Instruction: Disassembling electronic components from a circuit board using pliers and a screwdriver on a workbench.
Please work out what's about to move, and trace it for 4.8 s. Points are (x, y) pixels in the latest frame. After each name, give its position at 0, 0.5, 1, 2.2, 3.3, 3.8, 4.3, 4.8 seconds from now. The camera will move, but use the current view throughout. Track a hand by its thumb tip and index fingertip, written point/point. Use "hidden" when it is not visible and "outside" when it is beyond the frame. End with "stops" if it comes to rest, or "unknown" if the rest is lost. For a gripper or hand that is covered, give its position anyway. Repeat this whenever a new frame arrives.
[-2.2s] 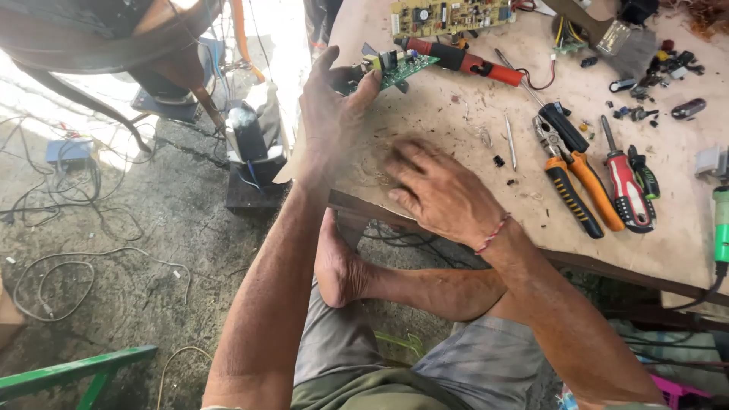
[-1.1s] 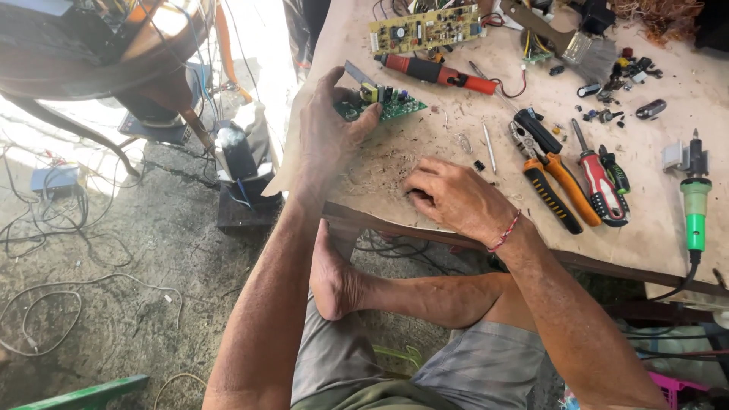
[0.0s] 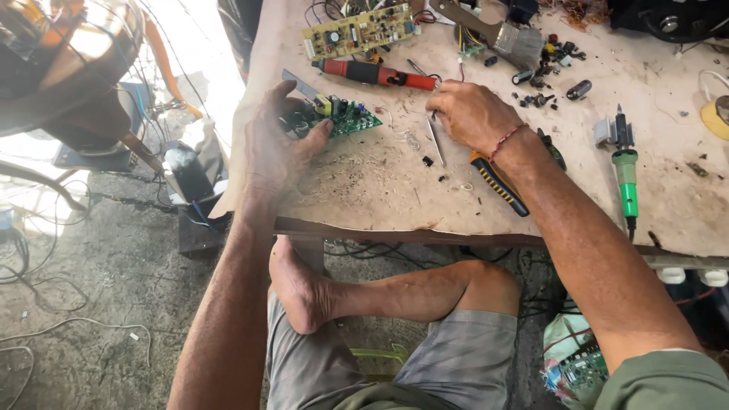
green circuit board: (333, 117) (335, 116) (372, 144) (396, 138) (395, 140) (392, 142) (384, 155) (375, 158)
small black electronic component: (433, 115) (421, 105) stops
left hand: (337, 125)/(293, 83) (340, 122)/(298, 81) (369, 180)/(354, 115) (357, 169)/(342, 119) (345, 166)/(339, 117) (363, 165)/(334, 118) (360, 167)/(337, 128) (351, 153)/(331, 131)
right hand: (439, 115)/(434, 116) (435, 120)/(435, 118) (414, 170)/(422, 134) (441, 160)/(438, 142) (441, 159)/(437, 151) (433, 163)/(431, 154) (430, 164)/(425, 156) (423, 172)/(417, 158)

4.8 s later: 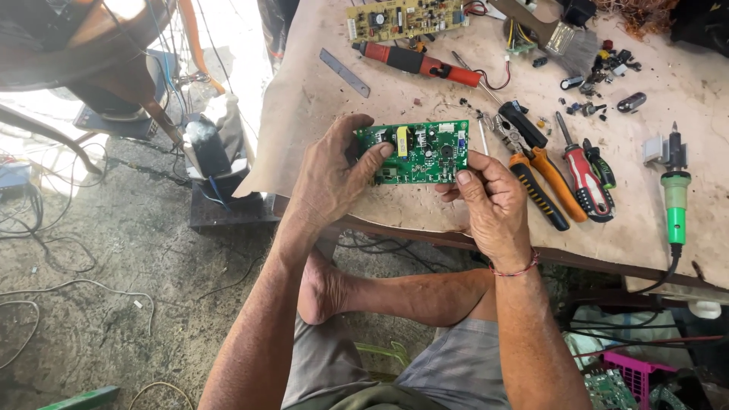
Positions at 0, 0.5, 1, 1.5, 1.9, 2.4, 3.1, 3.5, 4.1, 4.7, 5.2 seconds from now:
black-handled long screwdriver: (508, 112) (508, 112) (508, 112) (508, 112) (508, 112) (508, 112) (508, 112) (508, 112) (509, 112) (598, 75) (530, 89)
left hand: (390, 145)/(369, 119) (390, 141)/(371, 130) (393, 150)/(375, 122) (400, 161)/(372, 120) (399, 162)/(382, 119) (403, 171)/(386, 128) (395, 166)/(384, 140) (406, 167)/(391, 144) (405, 183)/(401, 150) stops
right hand: (461, 173)/(456, 157) (466, 174)/(455, 160) (462, 176)/(456, 160) (457, 175)/(453, 163) (468, 165)/(461, 159) (466, 160)/(459, 155) (611, 171)/(613, 153) (595, 157)/(582, 148) (529, 138)/(527, 122) outside/(699, 15) outside/(617, 22)

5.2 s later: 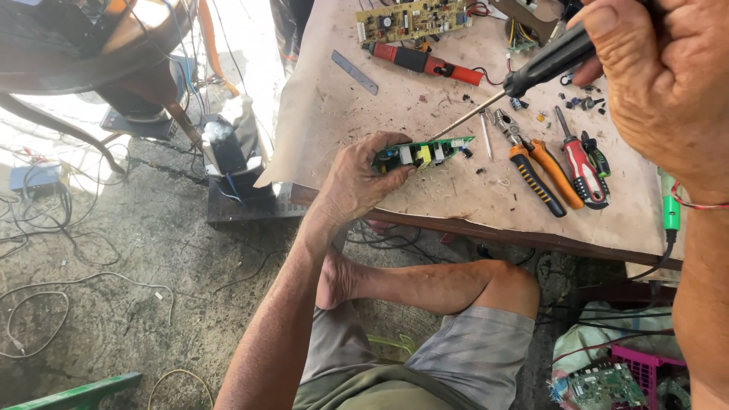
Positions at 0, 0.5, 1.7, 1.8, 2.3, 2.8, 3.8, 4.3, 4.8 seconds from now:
green circuit board: (423, 153) (424, 152) (438, 150) (437, 149) (437, 149) (438, 149) (439, 155) stops
black-handled long screwdriver: (519, 82) (510, 87) (486, 77) (440, 61) (439, 72) (464, 61) (458, 89) (445, 97) (447, 107)
orange and black pliers: (531, 161) (531, 161) (531, 161) (531, 161) (521, 153) (653, 20) outside (612, 32) (569, 60)
left hand: (409, 168)/(410, 144) (411, 166)/(410, 145) (436, 137)/(432, 131) (430, 134)/(427, 131) (433, 136)/(432, 134) (435, 134)/(418, 142) (434, 144)/(428, 145) (432, 146)/(429, 147) (437, 150)/(436, 146)
right hand: outside/(595, 22) (565, 7)/(578, 17) (506, 20)/outside (600, 27)/(585, 62) (516, 184)/(539, 148) (663, 88)/(676, 22) outside (611, 93)/(636, 4) (566, 123)/(577, 35)

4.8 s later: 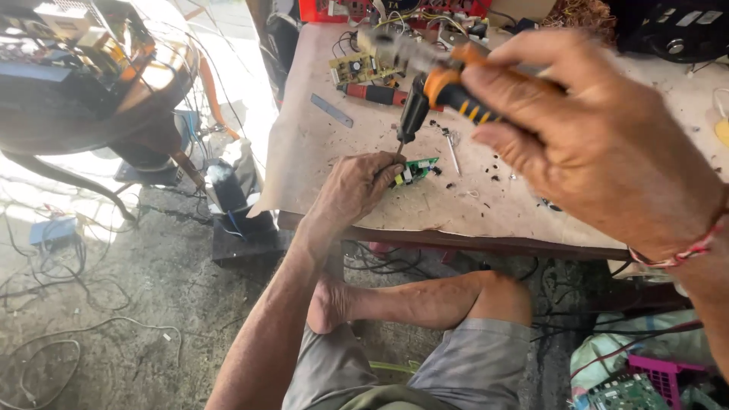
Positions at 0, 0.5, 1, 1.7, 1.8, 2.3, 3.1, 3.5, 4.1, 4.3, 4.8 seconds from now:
black-handled long screwdriver: (408, 130) (408, 126) (396, 100) (392, 138) (393, 143) (400, 149) (448, 206) (420, 138) (439, 127) (410, 136) (465, 195)
orange and black pliers: (456, 82) (489, 57) (480, 145) (470, 145) stops
left hand: (403, 166)/(404, 164) (402, 165)/(403, 164) (397, 154)/(395, 162) (374, 140)/(383, 158) (364, 141)/(375, 132) (366, 142)/(373, 126) (373, 151)/(382, 141) (400, 155)/(399, 161) (403, 159)/(401, 179) (401, 157)/(400, 178) (409, 165)/(404, 183)
right hand: (483, 130)/(471, 64) (510, 106)/(521, 30) (479, 168)/(479, 144) (393, 39)/(385, 77) (406, 38)/(390, 84) (425, 71)/(403, 101) (496, 208)/(460, 203) (474, 61)/(451, 79) (503, 55)/(463, 84) (442, 68)/(429, 83) (524, 212)/(472, 200)

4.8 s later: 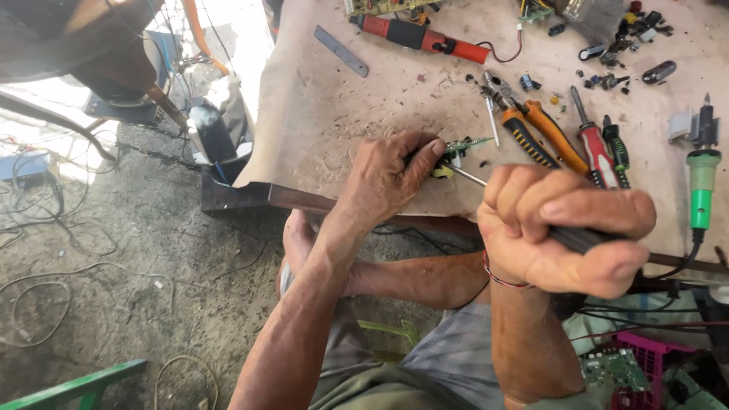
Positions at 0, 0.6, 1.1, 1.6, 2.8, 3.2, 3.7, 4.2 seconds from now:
green circuit board: (448, 155) (451, 158) (413, 136) (409, 138) (399, 143) (400, 140) (415, 127) (401, 142)
black-handled long screwdriver: (535, 216) (554, 202) (623, 56) (567, 215) (488, 216) (488, 188) (498, 166) (470, 139)
left hand: (440, 144)/(429, 164) (448, 165)/(441, 151) (389, 107)/(389, 98) (372, 95)/(386, 108) (394, 112)/(380, 109) (395, 109)/(374, 104) (373, 40)/(396, 56) (369, 38)/(404, 59)
right hand: (634, 262)/(544, 224) (694, 207)/(601, 201) outside/(717, 26) (689, 334)/(662, 312) (544, 258)/(489, 224) (582, 220)/(528, 209) (564, 177)/(517, 174) (593, 101)/(534, 82)

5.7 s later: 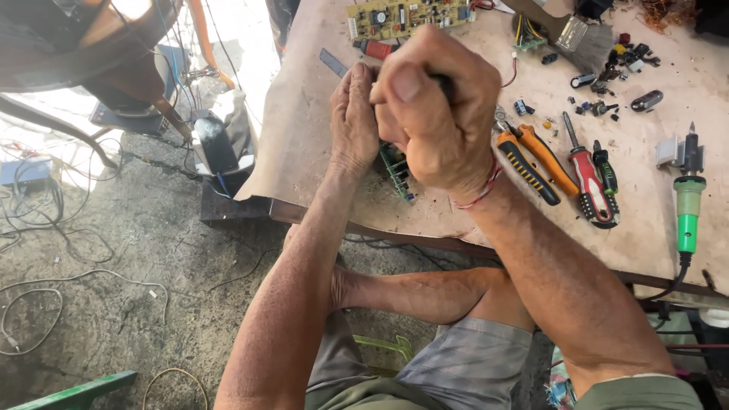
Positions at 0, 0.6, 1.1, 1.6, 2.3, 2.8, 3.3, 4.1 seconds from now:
green circuit board: (392, 167) (391, 157) (393, 160) (396, 156) (394, 156) (393, 156) (393, 157) (400, 180)
black-handled long screwdriver: (433, 91) (428, 113) (424, 129) (452, 96) (468, 96) (481, 95) (476, 83) hidden
left hand: (360, 66)/(383, 90) (359, 63)/(391, 79) (362, 69)/(388, 83) (364, 62)/(393, 73) (365, 70)/(389, 82) (363, 63)/(391, 75) (365, 61)/(394, 74) (294, 14)/(332, 68)
right hand: (396, 72)/(384, 98) (452, 65)/(437, 81) (452, 35)/(434, 75) (490, 6)/(468, 23) (372, 123)/(389, 153) outside/(525, 47) outside/(533, 54) (339, 6)/(332, 29)

